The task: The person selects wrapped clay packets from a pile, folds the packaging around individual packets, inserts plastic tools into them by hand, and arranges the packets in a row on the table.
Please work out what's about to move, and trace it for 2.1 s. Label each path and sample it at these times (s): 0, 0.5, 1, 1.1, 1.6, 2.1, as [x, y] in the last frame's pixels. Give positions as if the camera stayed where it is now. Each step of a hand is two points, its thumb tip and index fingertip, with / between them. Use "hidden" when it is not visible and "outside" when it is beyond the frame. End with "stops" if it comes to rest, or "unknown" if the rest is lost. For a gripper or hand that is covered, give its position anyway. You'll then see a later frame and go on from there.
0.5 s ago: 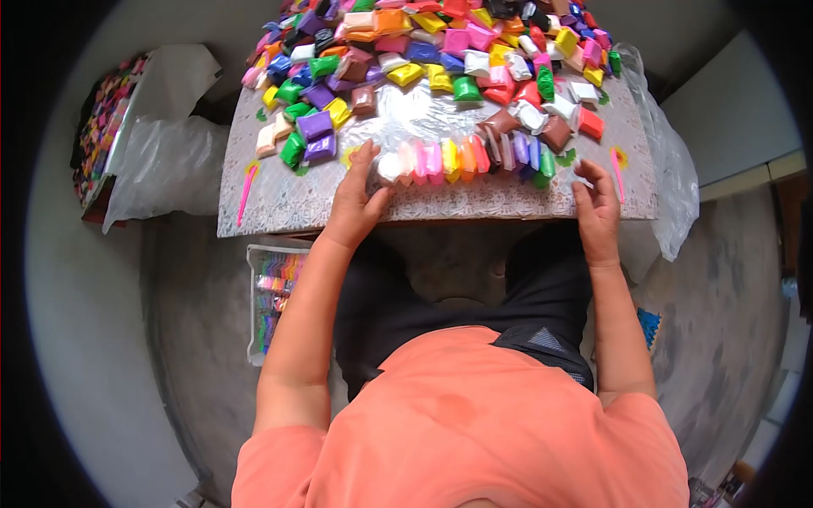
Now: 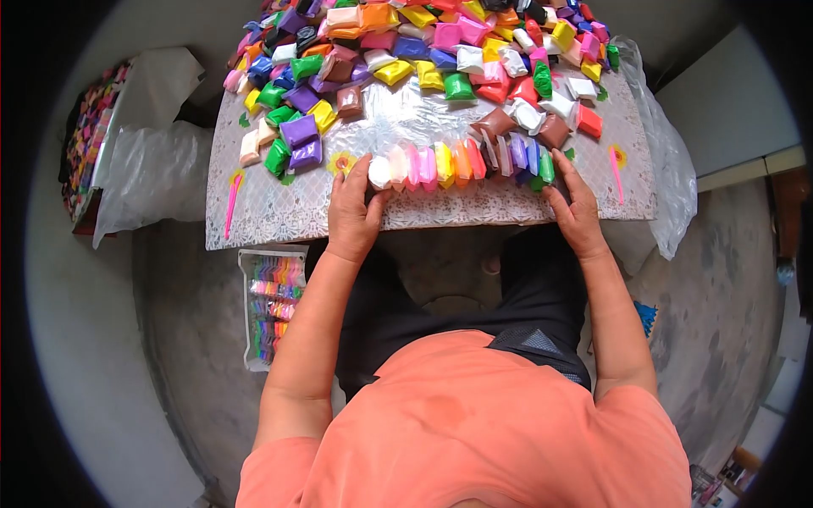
row of multicolored wrapped clay packets: [461, 163] [464, 162] [480, 161] stops
left hand: [386, 192]/[371, 154] [384, 192]/[364, 157] [359, 205]/[351, 175] [353, 198]/[349, 170] [338, 181]/[340, 163] [342, 184]/[344, 164]
right hand: [546, 190]/[556, 153] [543, 190]/[556, 153] [563, 208]/[576, 167] [568, 222]/[577, 184] [684, 178]/[679, 168] [649, 137]/[649, 126]

